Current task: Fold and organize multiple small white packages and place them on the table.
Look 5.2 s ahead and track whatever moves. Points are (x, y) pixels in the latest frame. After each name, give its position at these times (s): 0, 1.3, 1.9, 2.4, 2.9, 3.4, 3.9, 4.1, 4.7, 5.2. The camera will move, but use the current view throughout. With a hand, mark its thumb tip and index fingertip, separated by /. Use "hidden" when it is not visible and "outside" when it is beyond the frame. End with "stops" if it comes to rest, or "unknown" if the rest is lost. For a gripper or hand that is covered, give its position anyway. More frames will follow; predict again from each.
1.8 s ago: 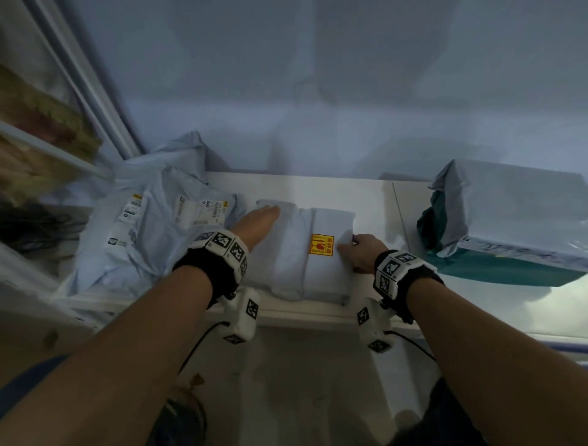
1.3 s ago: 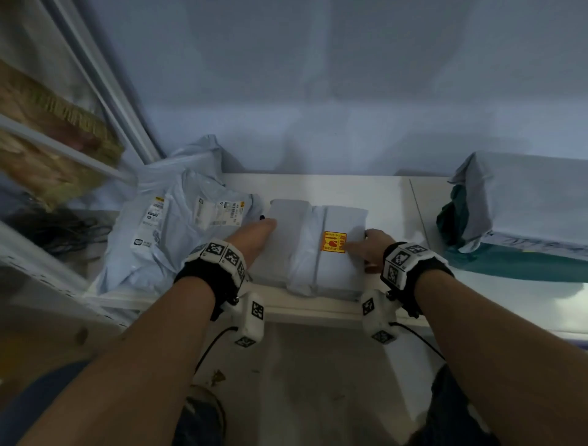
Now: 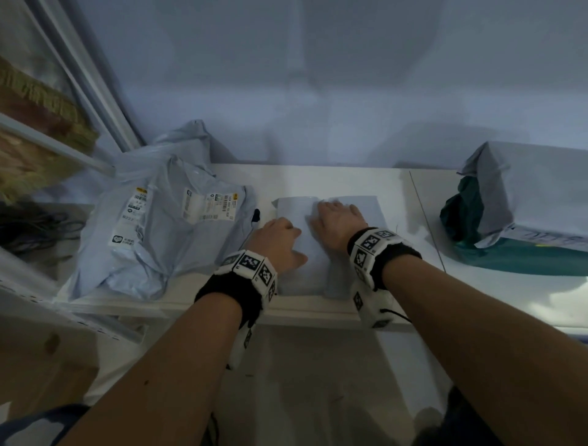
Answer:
gray-white mailer package with yellow and red sticker: (323, 244) (331, 244) (334, 244) (337, 244) (317, 245) (319, 241) (324, 224) (332, 205) (318, 223) (336, 240)
left hand: (306, 255)/(297, 235) (308, 255)/(295, 225) (310, 250)/(296, 223) (306, 238)/(286, 238) (302, 209)/(288, 240) (316, 235)/(313, 244) (318, 225)/(316, 218) (317, 233)/(309, 197) (332, 196)/(319, 186) (310, 278)/(310, 215)
right hand: (313, 218)/(323, 213) (330, 272)/(309, 253) (327, 270)/(331, 275) (366, 218)/(379, 232) (328, 226)/(318, 211) (318, 210)/(330, 217) (349, 183)/(340, 205) (379, 158)/(361, 177) (333, 184)/(356, 188) (364, 214)/(367, 234)

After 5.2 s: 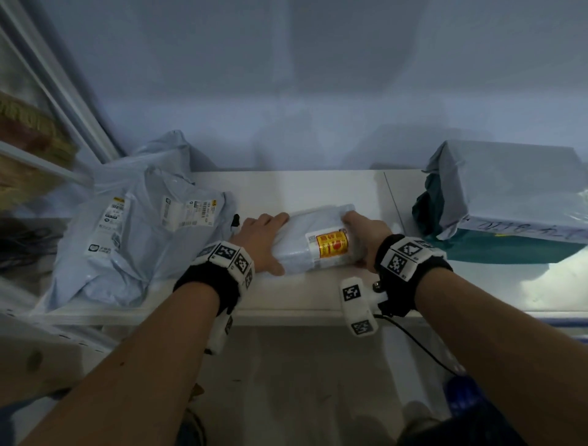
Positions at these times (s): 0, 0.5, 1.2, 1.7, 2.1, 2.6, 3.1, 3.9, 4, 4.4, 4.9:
gray-white mailer package with yellow and red sticker: (311, 240) (306, 252) (310, 254) (307, 253) (313, 254) (313, 255) (306, 253) (298, 245) (296, 246) (303, 240) (299, 242)
left hand: (287, 278)/(285, 217) (288, 232)/(288, 207) (293, 239)/(284, 216) (289, 238)/(283, 217) (297, 231)/(290, 208) (300, 237)/(292, 215) (288, 233)/(256, 216) (283, 263)/(270, 214) (281, 260)/(271, 215) (320, 214)/(322, 202) (290, 229)/(283, 206)
right hand: (335, 213)/(341, 233) (293, 231)/(297, 233) (328, 232)/(331, 208) (299, 240)/(300, 215) (332, 234)/(336, 210) (333, 234)/(336, 212) (345, 222)/(359, 225) (293, 228)/(304, 208) (288, 236)/(294, 212) (290, 247)/(291, 210) (296, 217)/(303, 212)

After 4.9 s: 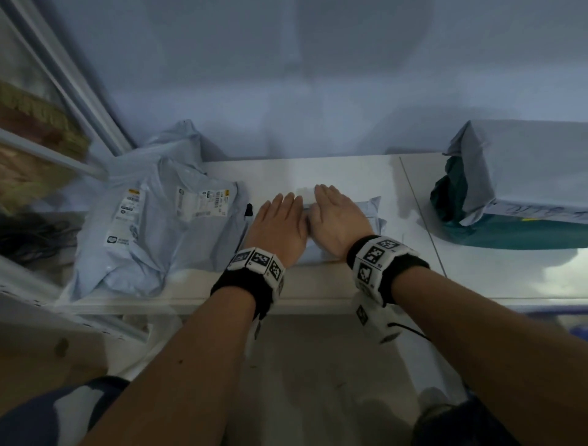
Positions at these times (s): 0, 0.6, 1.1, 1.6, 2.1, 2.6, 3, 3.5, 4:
gray-white mailer package with yellow and red sticker: (315, 231) (321, 233) (316, 234) (314, 232) (319, 241) (336, 241) (324, 238) (315, 241) (315, 234)
left hand: (305, 218)/(298, 194) (302, 214)/(296, 193) (282, 206)/(275, 214) (267, 203)/(265, 210) (297, 208)/(288, 201) (323, 218)/(316, 198) (311, 240)/(299, 202) (280, 212)/(265, 208) (275, 193)/(263, 205)
right hand: (312, 205)/(318, 200) (340, 214)/(345, 191) (353, 207)/(357, 207) (360, 194)/(365, 206) (359, 216)/(370, 217) (362, 212)/(370, 214) (289, 223)/(286, 215) (340, 206)/(350, 199) (356, 184)/(369, 203)

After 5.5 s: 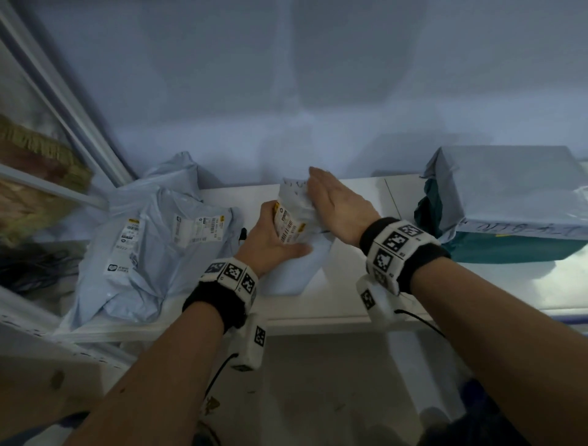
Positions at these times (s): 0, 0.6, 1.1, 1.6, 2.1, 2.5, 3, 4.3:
gray-white mailer package with yellow and red sticker: (298, 239) (304, 236) (297, 250) (287, 257) (293, 252) (293, 236) (290, 244) (300, 229)
left hand: (315, 246)/(287, 209) (321, 247)/(297, 207) (298, 265)/(300, 217) (264, 282)/(265, 228) (301, 220)/(283, 201) (246, 203)/(267, 216) (259, 176)/(269, 188) (287, 220)/(295, 231)
right hand: (313, 185)/(310, 172) (321, 184)/(322, 178) (296, 263)/(296, 204) (316, 266)/(314, 229) (288, 262)/(291, 222) (291, 250)/(299, 205) (287, 261)/(291, 217) (311, 210)/(305, 228)

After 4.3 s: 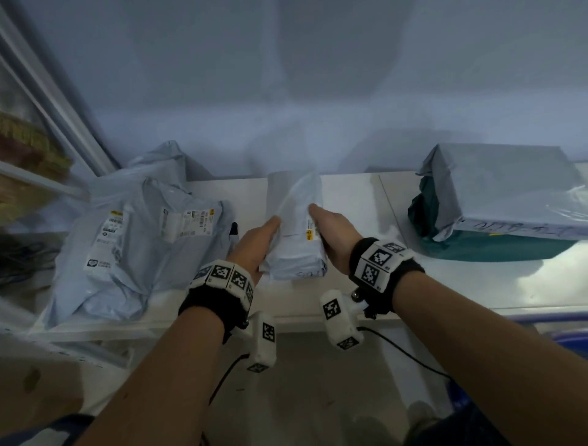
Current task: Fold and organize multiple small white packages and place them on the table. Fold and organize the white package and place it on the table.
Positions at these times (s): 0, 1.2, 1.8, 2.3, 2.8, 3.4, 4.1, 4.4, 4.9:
gray-white mailer package with yellow and red sticker: (294, 225) (358, 208) (380, 242) (401, 233) (408, 227) (414, 215) (422, 227) stops
left hand: (281, 215)/(289, 227) (367, 201)/(379, 210) (393, 237)/(385, 243) (414, 230)/(415, 233) (424, 228)/(427, 230) (335, 212)/(345, 216) (211, 219)/(209, 222) (169, 234)/(169, 238) (182, 248)/(185, 252)
right hand: (306, 205)/(299, 224) (404, 195)/(392, 204) (412, 232)/(414, 253) (437, 216)/(430, 238) (449, 212)/(442, 230) (405, 219)/(426, 219) (272, 222)/(291, 223) (230, 241)/(240, 252) (214, 265)/(215, 269)

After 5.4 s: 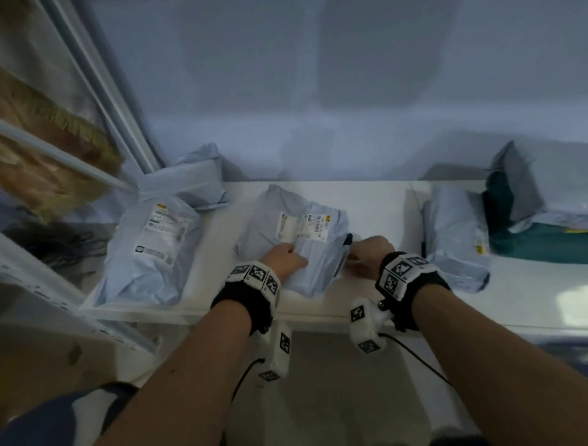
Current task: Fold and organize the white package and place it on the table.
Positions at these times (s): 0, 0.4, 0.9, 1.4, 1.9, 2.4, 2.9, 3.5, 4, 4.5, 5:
crumpled gray-white mailer package with white label and black corner: (294, 239) (319, 237) (331, 247) (330, 250) (331, 251) (333, 251) (331, 250) (330, 251) (329, 252) (323, 254) (328, 256)
left hand: (304, 261)/(298, 256) (309, 276)/(314, 239) (328, 258)/(322, 241) (309, 258)/(299, 236) (316, 270)/(305, 240) (316, 263)/(315, 264) (278, 250)/(307, 281) (278, 241)/(311, 287) (257, 248)/(289, 288) (319, 241)/(317, 231) (317, 238)/(311, 248)
right hand: (346, 252)/(346, 256) (359, 235)/(354, 228) (330, 259)/(331, 237) (352, 246)/(365, 227) (350, 251)/(360, 231) (322, 263)/(324, 262) (327, 276)/(319, 277) (348, 277)/(332, 279) (364, 280)/(349, 279) (343, 229)/(338, 225) (339, 247)/(342, 259)

